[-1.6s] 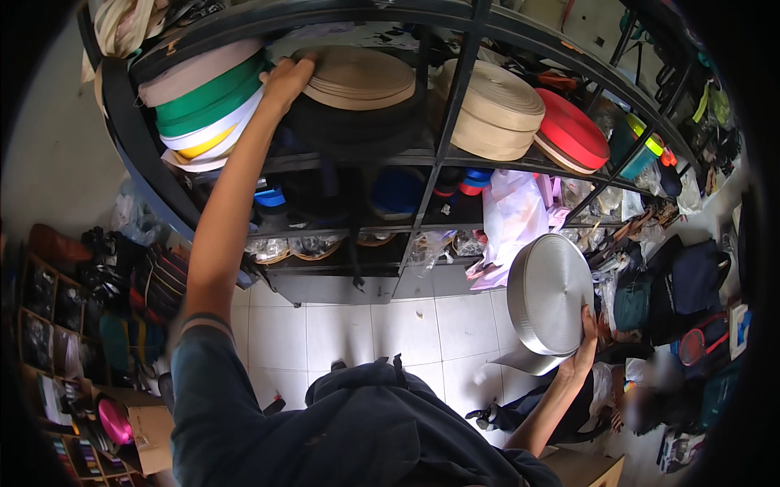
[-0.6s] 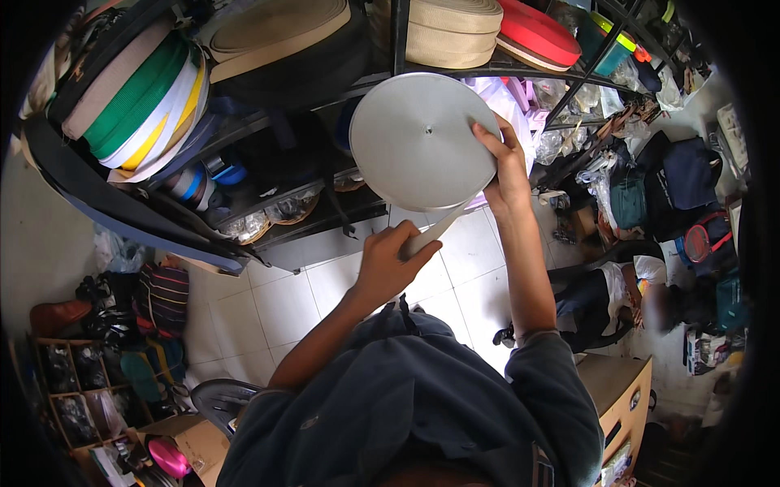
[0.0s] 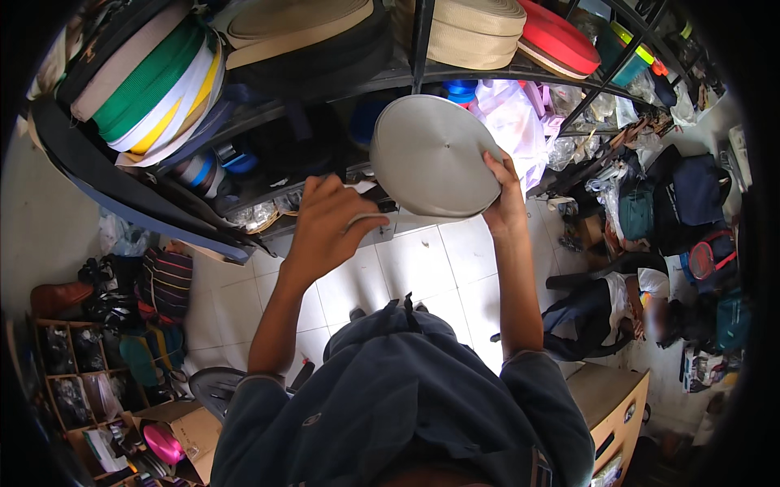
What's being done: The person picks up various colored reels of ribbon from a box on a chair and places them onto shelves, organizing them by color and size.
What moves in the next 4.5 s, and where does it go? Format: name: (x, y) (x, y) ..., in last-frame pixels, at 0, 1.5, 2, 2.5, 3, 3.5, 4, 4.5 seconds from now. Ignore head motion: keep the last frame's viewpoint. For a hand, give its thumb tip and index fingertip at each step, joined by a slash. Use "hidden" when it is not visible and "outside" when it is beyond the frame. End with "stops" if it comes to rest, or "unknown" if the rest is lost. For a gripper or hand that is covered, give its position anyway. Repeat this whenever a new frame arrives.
large silver-grey webbing roll: (439, 155) (402, 200) (386, 231) (371, 251) (374, 252) (317, 58) (300, 0) (306, 5)
left hand: (384, 223)/(376, 215) (339, 203)/(320, 168) (326, 196)/(323, 167) (349, 203)/(359, 184) (360, 209)/(362, 184) (248, 31)/(268, 31) outside outside/(262, 0)
right hand: (488, 153)/(487, 143) (456, 191)/(450, 171) (434, 215)/(432, 194) (413, 234)/(412, 207) (415, 214)/(429, 177) (388, 8)/outside outside outside

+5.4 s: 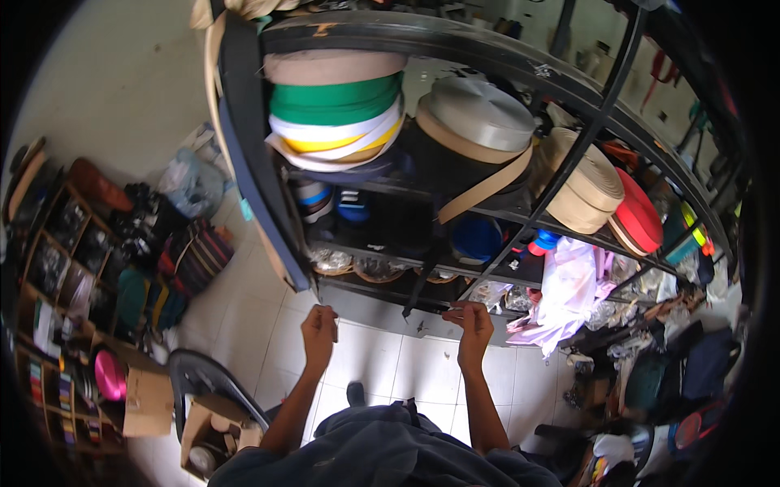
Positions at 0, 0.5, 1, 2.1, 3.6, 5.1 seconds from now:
medium grey webbing roll: hidden (202, 461) (202, 461) (202, 461) (211, 452) (237, 427)
left hand: (327, 310)/(335, 321) (260, 455)/(273, 454) outside (212, 478)/(208, 477) (216, 454)/(204, 456) (219, 458)/(206, 460)
right hand: (466, 308)/(460, 301) (377, 373)/(375, 374) (266, 476)/(267, 477) (226, 447)/(228, 447) (205, 447)/(221, 442) (240, 424)/(229, 415)

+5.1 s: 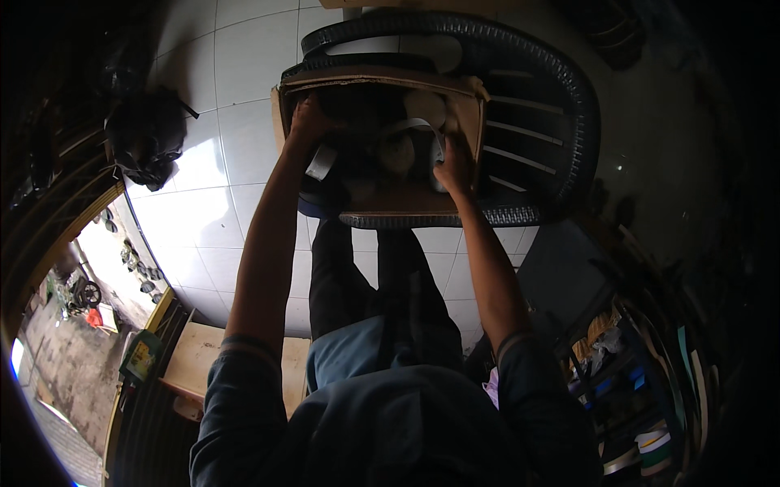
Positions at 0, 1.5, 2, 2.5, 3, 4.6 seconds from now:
small dark green webbing roll: hidden hidden hidden (368, 112) (413, 162) (424, 199)
small silver ribbon roll: (322, 162) (357, 103) (392, 105) (388, 103) (381, 101) (381, 101)
left hand: (345, 125)/(316, 89) (363, 124)/(347, 104) (337, 113)/(321, 99) (369, 132)/(349, 99) (398, 170)/(403, 142) (314, 114)/(319, 103)
right hand: (439, 160)/(447, 133) (438, 167)/(461, 152) (383, 116)/(401, 103) (385, 110)/(392, 124) (403, 131)/(407, 135) (448, 189)/(440, 180)

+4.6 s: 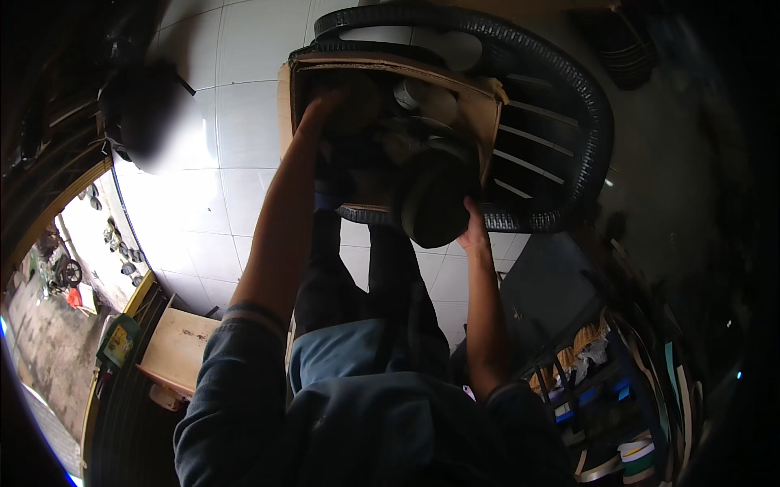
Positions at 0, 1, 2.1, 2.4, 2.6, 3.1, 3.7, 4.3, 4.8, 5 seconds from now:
large dark green webbing roll: hidden hidden (383, 112) (375, 123) (373, 130) (344, 151) (229, 194) (163, 297) (279, 459) (321, 453)
small dark green webbing roll: (435, 201) (440, 186) (434, 198) (439, 188) (439, 176) (436, 178) (414, 160) (423, 128) hidden hidden
left hand: (332, 99)/(339, 89) (369, 110)/(359, 95) (375, 128)/(361, 92) (371, 133)/(357, 109) (371, 138)/(361, 116) (345, 160)/(353, 138) (200, 258)/(151, 238) (165, 359)/(96, 322) (209, 466)/(131, 443) (249, 466)/(198, 426)
right hand: (463, 195)/(453, 185) (466, 188)/(460, 179) (464, 198)/(458, 188) (466, 189)/(461, 181) (463, 178)/(466, 172) (456, 175)/(472, 168) (440, 160)/(446, 163) (453, 165)/(453, 161) (484, 444)/(467, 400) (505, 466)/(504, 416)

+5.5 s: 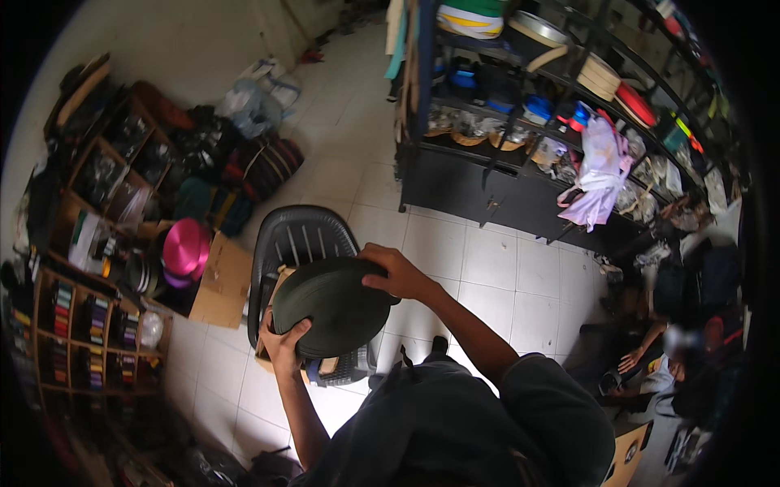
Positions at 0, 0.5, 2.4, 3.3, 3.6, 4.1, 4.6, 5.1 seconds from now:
large dark green webbing roll: (331, 307) (494, 210) (558, 29) (550, 21) (549, 21) (549, 32) (549, 32) hidden
left hand: (310, 320)/(293, 306) (461, 219)/(439, 203) (546, 38)/(541, 19) (536, 24)/(531, 13) (534, 18)/(527, 11) (525, 52)/(522, 47) (441, 241)/(440, 242) (373, 352)/(393, 345)
right hand: (361, 276)/(358, 262) (510, 224)/(508, 214) (571, 36)/(563, 36) (563, 20)/(562, 44) (562, 21)/(560, 41) (567, 64)/(568, 68) (477, 169)/(481, 178) (405, 271)/(412, 276)

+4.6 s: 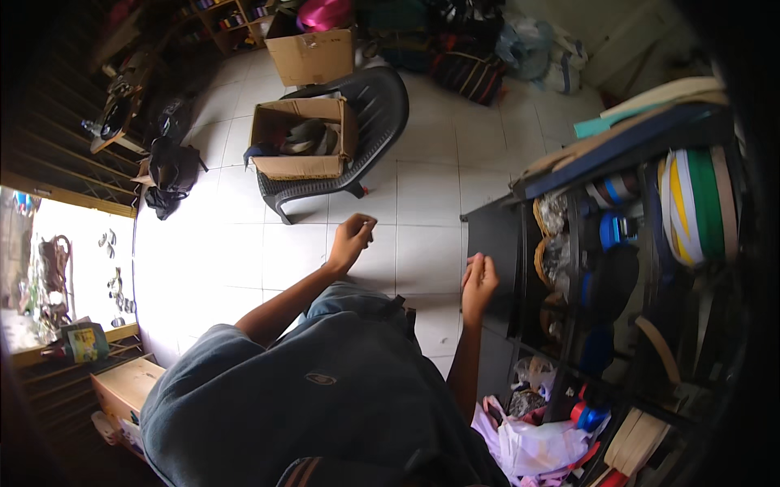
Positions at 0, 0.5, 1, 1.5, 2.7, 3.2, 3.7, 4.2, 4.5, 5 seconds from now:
black webbing roll: hidden hidden hidden hidden hidden hidden outside outside (343, 9) (338, 1)
left hand: (372, 223)/(375, 224) (245, 178)/(254, 195) (195, 205)/(201, 208) (152, 229)/(159, 228) (158, 113)/(159, 112) (199, 50)/(204, 52) (246, 6)/(249, 7) outside outside outside
right hand: (480, 257)/(470, 266) (331, 189)/(329, 200) (265, 162)/(265, 166) (196, 145)/(199, 152) (213, 71)/(212, 76) (241, 37)/(239, 42) (276, 17)/(277, 19) (326, 1)/outside (333, 10)/(349, 4) (334, 6)/(347, 1)

